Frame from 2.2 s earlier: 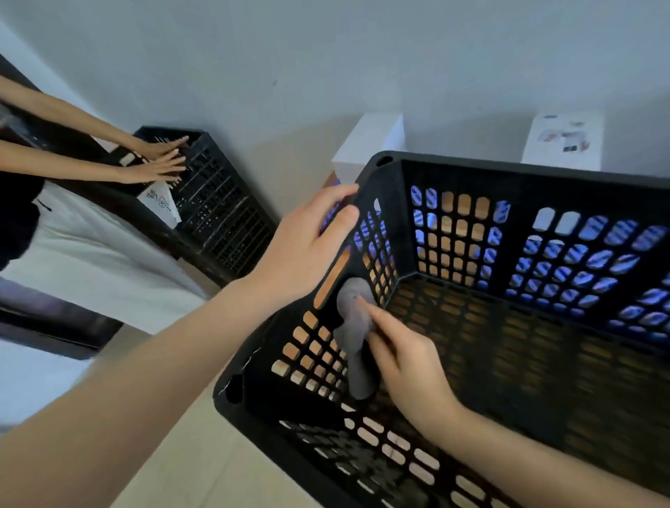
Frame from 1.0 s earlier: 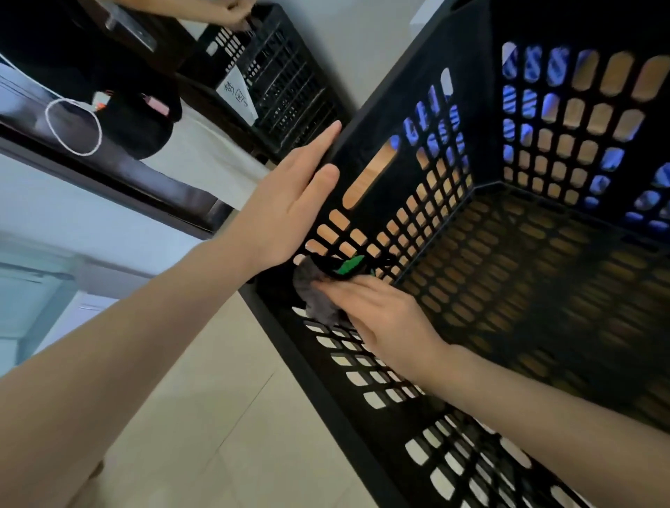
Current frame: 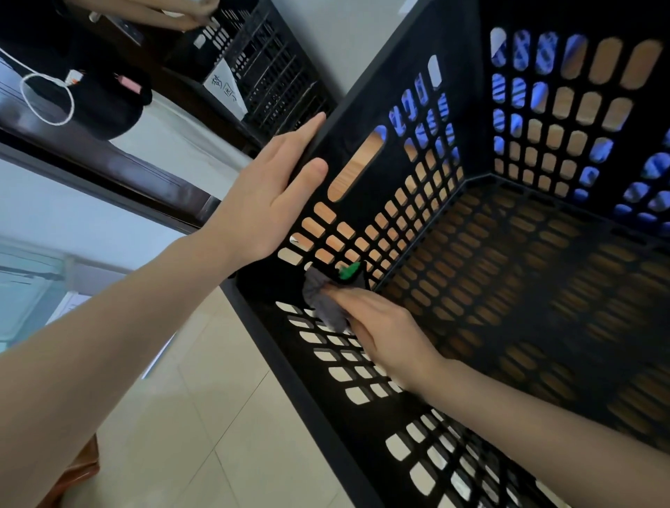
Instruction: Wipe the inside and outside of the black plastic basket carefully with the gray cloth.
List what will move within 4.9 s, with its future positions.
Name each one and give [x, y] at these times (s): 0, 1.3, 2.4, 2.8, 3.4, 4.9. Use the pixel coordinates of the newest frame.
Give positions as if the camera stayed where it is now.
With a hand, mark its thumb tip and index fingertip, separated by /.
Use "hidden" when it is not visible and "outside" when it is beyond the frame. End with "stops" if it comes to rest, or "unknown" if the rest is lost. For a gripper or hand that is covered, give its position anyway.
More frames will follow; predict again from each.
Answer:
gray cloth: [327, 295] [338, 284] [363, 268] [315, 271] [382, 187] [408, 82]
left hand: [318, 156]/[319, 110] [307, 150]/[318, 113] [309, 152]/[320, 112] [309, 154]/[319, 115] [318, 162]/[323, 113] [321, 167]/[330, 99]
right hand: [351, 317]/[329, 288] [348, 277]/[337, 257] [376, 280]/[365, 257] [330, 280]/[313, 264] [387, 211]/[394, 180] [417, 101]/[424, 66]

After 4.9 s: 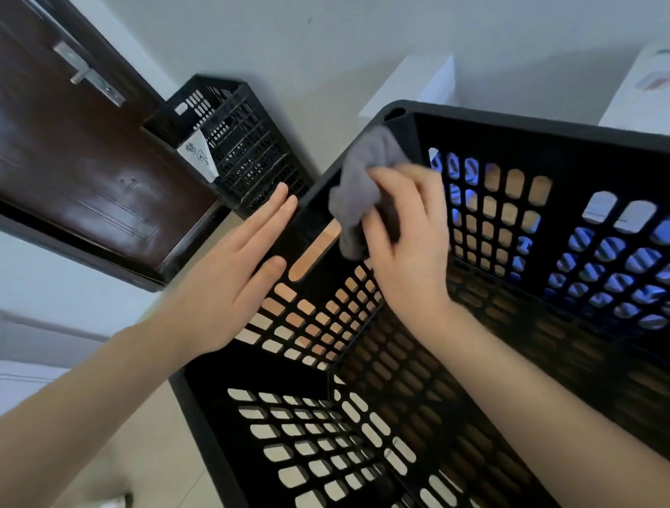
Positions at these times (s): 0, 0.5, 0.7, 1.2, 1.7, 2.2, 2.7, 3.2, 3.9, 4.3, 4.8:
gray cloth: [362, 186] [391, 264] [395, 272] [381, 194] [396, 221] [399, 263] [340, 196] [374, 266] [336, 297] [346, 339] [371, 307]
right hand: [371, 203]/[376, 175] [398, 277]/[394, 251] [404, 276]/[399, 253] [389, 199]/[388, 179] [400, 223]/[408, 205] [402, 270]/[402, 243] [347, 199]/[348, 174] [373, 270]/[380, 250] [337, 301]/[341, 280] [354, 342]/[346, 320] [376, 309]/[377, 283]

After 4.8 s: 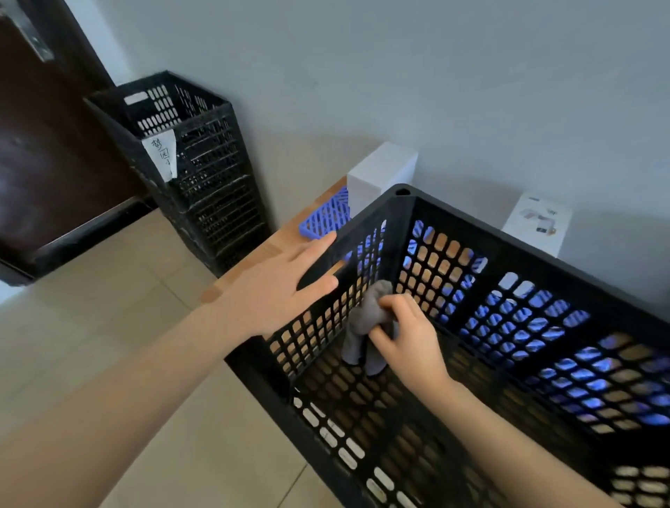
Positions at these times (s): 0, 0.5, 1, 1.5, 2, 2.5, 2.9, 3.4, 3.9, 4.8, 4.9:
gray cloth: [365, 325] [407, 305] [445, 295] [403, 232] [374, 294] [377, 293] [413, 211] [532, 287] [427, 207] outside [616, 343]
left hand: [335, 277]/[332, 230] [337, 275]/[333, 228] [388, 238]/[392, 198] [382, 204]/[406, 174] [400, 223]/[421, 178] [398, 221]/[419, 186] [396, 213]/[416, 178] [413, 228]/[430, 186] [407, 232]/[423, 169] [410, 243]/[433, 189] [410, 242]/[432, 189]
right hand: [369, 327]/[373, 307] [409, 307]/[416, 285] [446, 297]/[459, 274] [413, 243]/[419, 225] [389, 271]/[392, 262] [388, 282]/[397, 268] [416, 228]/[421, 213] [541, 303]/[549, 277] [422, 233]/[423, 223] outside [649, 363]/[656, 357]

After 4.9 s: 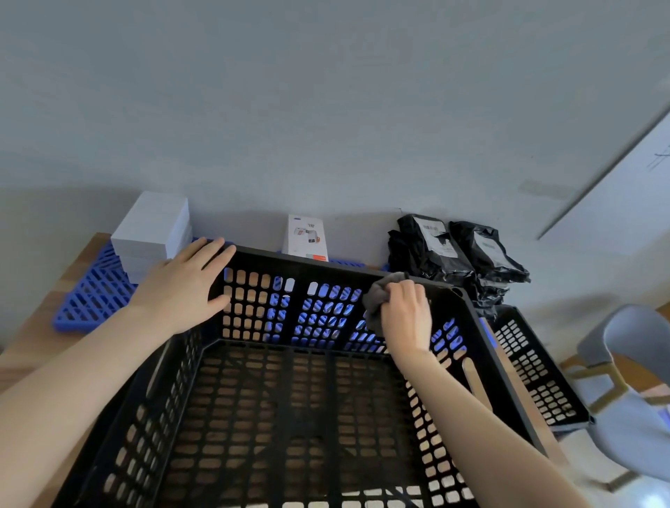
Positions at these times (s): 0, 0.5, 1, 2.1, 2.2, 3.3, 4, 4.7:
gray cloth: [378, 300] [253, 281] [410, 301] hidden hidden [242, 315] [271, 285] [248, 339]
left hand: [231, 290]/[232, 237] [224, 292]/[227, 232] [225, 289]/[228, 234] [212, 293]/[221, 225] [210, 293]/[223, 227] [216, 291]/[228, 237] [219, 292]/[229, 236] [215, 288]/[227, 236]
right hand: [394, 303]/[395, 298] [272, 294]/[266, 278] [425, 312]/[424, 299] [231, 322]/[220, 314] [229, 339]/[222, 334] [257, 334]/[243, 318] [284, 286]/[278, 275] [267, 359]/[255, 339]

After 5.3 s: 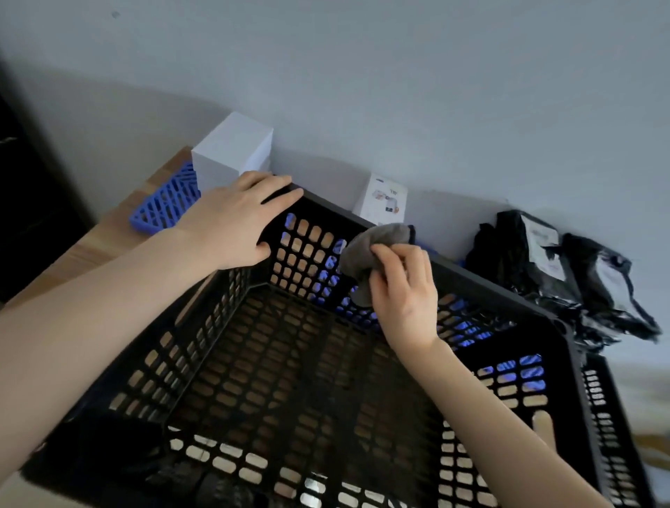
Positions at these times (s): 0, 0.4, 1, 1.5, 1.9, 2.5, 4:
gray cloth: [367, 256] [329, 303] [362, 293] [381, 258] [369, 272] [338, 300] [352, 321]
left hand: [267, 240]/[297, 181] [264, 234]/[294, 179] [268, 234]/[298, 180] [277, 244]/[307, 181] [337, 268]/[358, 213] [308, 245]/[351, 213] [302, 236]/[351, 209]
right hand: [382, 261]/[382, 246] [343, 327]/[339, 302] [384, 290]/[384, 266] [392, 269]/[394, 255] [385, 279]/[380, 262] [353, 310]/[344, 298] [370, 327]/[357, 314]

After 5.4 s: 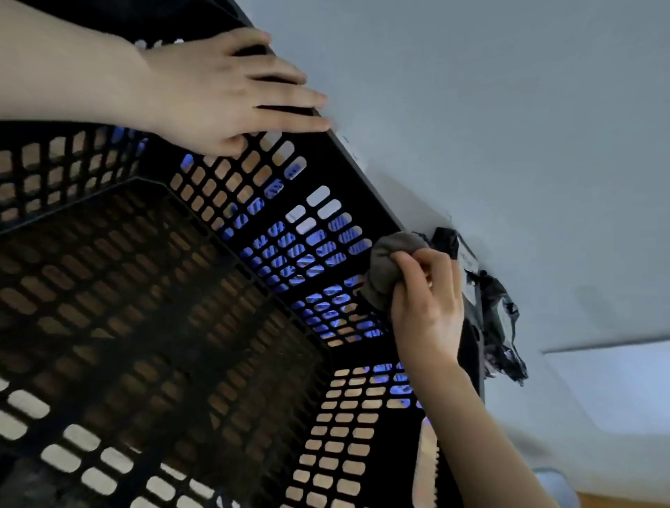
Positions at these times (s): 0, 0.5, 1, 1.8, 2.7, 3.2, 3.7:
gray cloth: [388, 266] [276, 314] [403, 263] [298, 316] [401, 314] [376, 296] [378, 271]
right hand: [416, 269]/[408, 251] [290, 337]/[287, 324] [428, 274]/[424, 252] [310, 341]/[311, 320] [414, 332]/[424, 314] [393, 311]/[412, 302] [381, 275]/[389, 271]

